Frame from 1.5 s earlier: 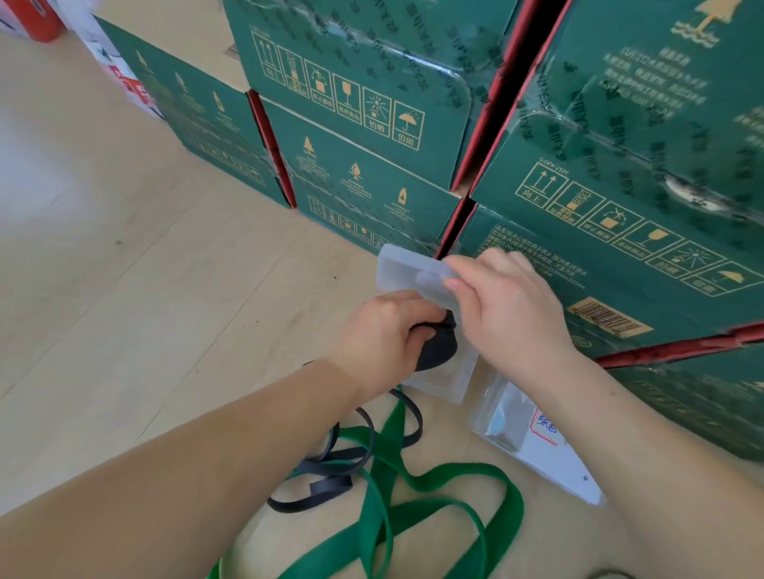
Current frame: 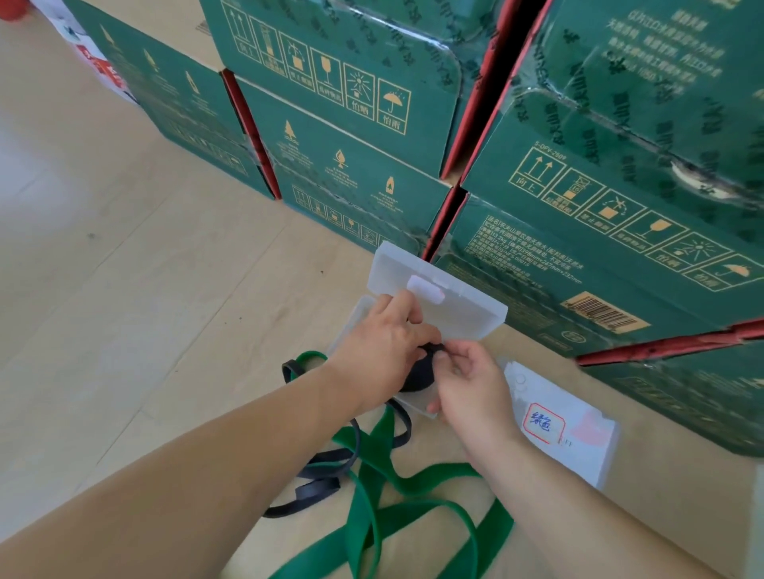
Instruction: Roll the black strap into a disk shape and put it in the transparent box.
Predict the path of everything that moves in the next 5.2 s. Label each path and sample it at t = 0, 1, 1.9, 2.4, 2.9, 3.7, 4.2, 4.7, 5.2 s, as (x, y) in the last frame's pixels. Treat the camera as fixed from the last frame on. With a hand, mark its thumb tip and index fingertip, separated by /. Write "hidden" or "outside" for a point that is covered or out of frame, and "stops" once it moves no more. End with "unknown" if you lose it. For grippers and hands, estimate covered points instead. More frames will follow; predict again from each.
coiled black strap: (419, 369) (412, 368) (414, 363) (416, 364) (410, 368) (401, 368) (405, 364) (407, 369) (369, 363)
loose thin black strap: (328, 460) (328, 460) (328, 460) (328, 460) (328, 460) (328, 460) (328, 460) (328, 460) (246, 450)
left hand: (417, 348)/(436, 341) (400, 348)/(426, 329) (406, 356)/(424, 327) (412, 370)/(421, 317) (401, 370)/(421, 319) (403, 369)/(414, 316) (403, 375)/(415, 319) (397, 370)/(409, 326) (334, 445)/(342, 420)
right hand: (442, 352)/(438, 343) (435, 350)/(428, 343) (427, 356)/(433, 351) (422, 368)/(428, 368) (423, 392)/(425, 333) (436, 384)/(438, 343) (397, 392)/(425, 347) (416, 389)/(434, 337) (384, 454)/(383, 452)

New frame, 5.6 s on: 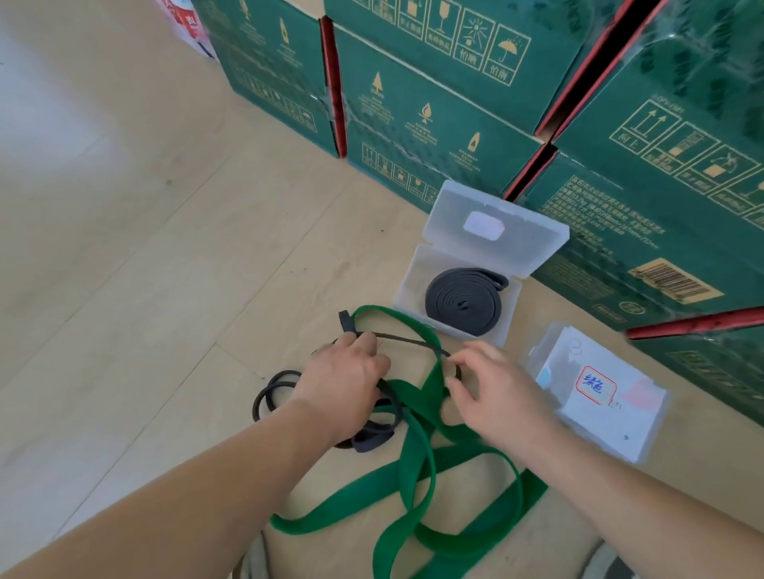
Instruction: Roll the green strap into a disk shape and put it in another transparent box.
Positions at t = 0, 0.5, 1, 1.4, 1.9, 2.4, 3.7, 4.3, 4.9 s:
green strap: (418, 460) (418, 460) (416, 450) (412, 418) (511, 339) (650, 389) (585, 370) (618, 244) (631, 321)
loose thin black strap: (346, 424) (327, 400) (323, 433) stops
left hand: (376, 387)/(375, 377) (288, 397)/(325, 388) (353, 329)/(352, 296) (365, 323)/(370, 308) unknown
right hand: (451, 384)/(453, 371) (431, 357)/(437, 368) (383, 380)/(390, 370) (405, 391)/(431, 412) unknown

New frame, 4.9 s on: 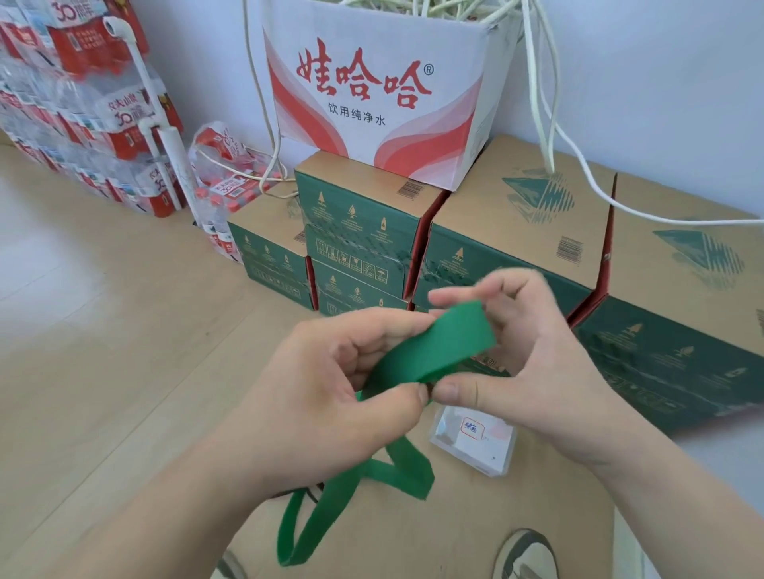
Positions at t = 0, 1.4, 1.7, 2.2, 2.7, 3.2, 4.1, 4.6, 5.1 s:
green strap: (412, 364) (415, 315) (412, 345) (475, 313) (448, 356) (446, 328) (441, 341) (456, 291) (439, 347)
left hand: (413, 390)/(436, 327) (409, 353)/(385, 291) (421, 352)/(393, 291) (413, 368)/(439, 321) (463, 358)/(440, 265) (434, 429)/(431, 407) (446, 394)/(432, 297) (412, 346)/(399, 291) (437, 353)/(413, 309)
right hand: (431, 396)/(467, 301) (453, 402)/(438, 333) (428, 371)/(427, 339) (537, 322)/(535, 306) (475, 354)/(459, 299) (489, 321)/(487, 283) (469, 348)/(459, 295) (532, 314)/(541, 295) (448, 358)/(460, 320)

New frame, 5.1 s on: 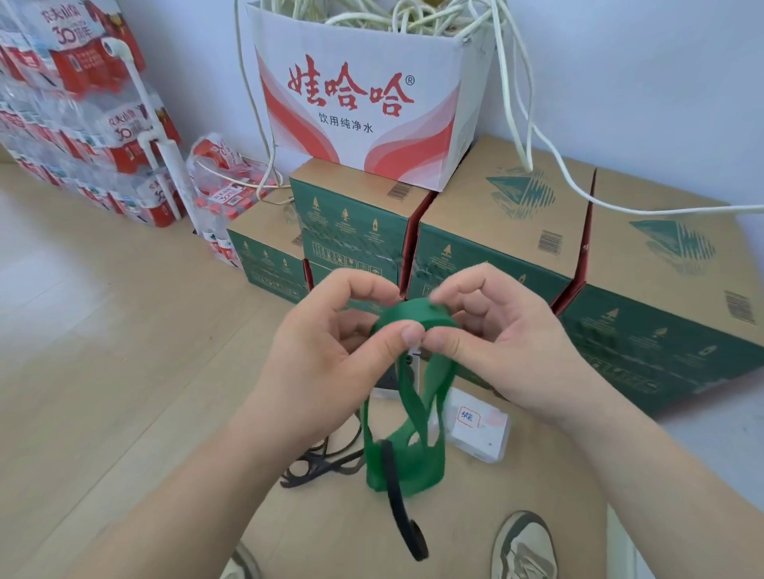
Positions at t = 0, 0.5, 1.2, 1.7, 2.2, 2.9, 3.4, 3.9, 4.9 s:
green strap: (418, 328) (480, 290) (437, 407) (482, 392) (459, 407) (440, 413) (421, 415) (420, 413) (428, 414)
loose thin black strap: (328, 460) (328, 460) (334, 457) (328, 428) (300, 441) (331, 444) (313, 463) (363, 439) (363, 439)
left hand: (415, 333)/(395, 297) (406, 351)/(400, 315) (424, 342)/(388, 309) (373, 347)/(388, 310) (315, 351)/(326, 350) (393, 350)/(394, 282) (365, 360)/(364, 366) (373, 327)/(395, 313) (380, 325)/(386, 313)
right hand: (426, 338)/(436, 305) (502, 280)/(496, 268) (412, 367)/(407, 321) (463, 304)/(442, 287) (494, 296)/(472, 281) (461, 307)/(439, 298) (432, 338)/(407, 325) (455, 307)/(435, 280) (416, 346)/(400, 334)

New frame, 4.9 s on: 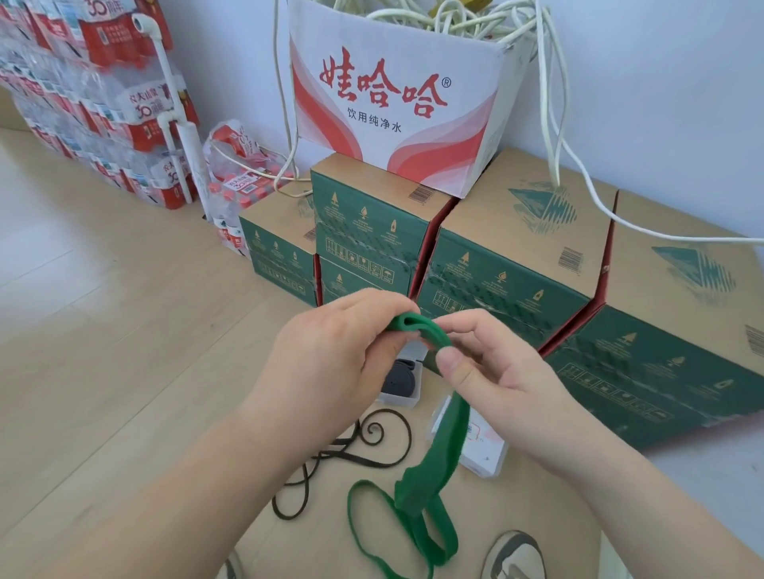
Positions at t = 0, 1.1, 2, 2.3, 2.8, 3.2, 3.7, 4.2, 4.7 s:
green strap: (451, 424) (452, 343) (439, 339) (444, 341) (430, 330) (434, 333) (435, 351) (431, 327) (435, 340)
left hand: (407, 327)/(415, 315) (423, 340)/(429, 314) (432, 343)/(411, 340) (426, 351)/(434, 338) (414, 327)/(412, 312) (430, 337)/(400, 338) (437, 354)/(438, 299) (426, 337)/(407, 324) (431, 348)/(435, 296)
right hand: (442, 352)/(427, 338) (459, 339)/(447, 342) (440, 347)/(457, 349) (453, 343)/(465, 350) (446, 338)/(442, 329) (443, 341)/(442, 332) (449, 340)/(434, 331) (447, 343)/(454, 326) (450, 334)/(453, 330)

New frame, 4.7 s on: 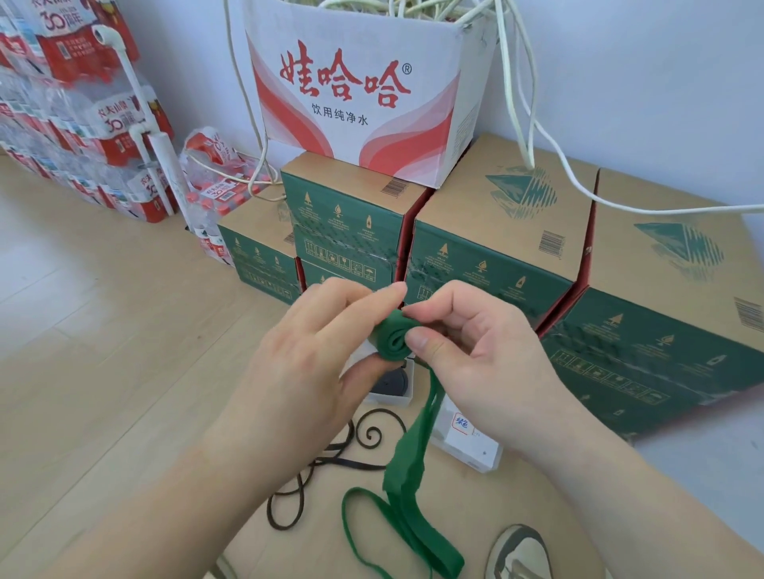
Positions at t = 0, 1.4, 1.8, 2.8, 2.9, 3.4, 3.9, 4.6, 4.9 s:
green strap: (396, 338) (396, 318) (412, 340) (400, 316) (411, 311) (401, 328) (394, 334) (404, 320) (390, 344)
left hand: (393, 347)/(394, 292) (398, 329)/(364, 298) (400, 356)/(409, 291) (417, 345)/(362, 317) (396, 330)/(374, 320) (392, 342)/(391, 302) (384, 353)/(396, 276) (384, 330)/(373, 306) (384, 363)/(400, 312)
right hand: (413, 330)/(412, 326) (414, 323)/(411, 302) (430, 327)/(418, 314) (420, 326)/(433, 313) (435, 323)/(441, 312) (422, 344)/(429, 309) (429, 334)/(378, 317) (433, 329)/(402, 292) (421, 352)/(388, 336)

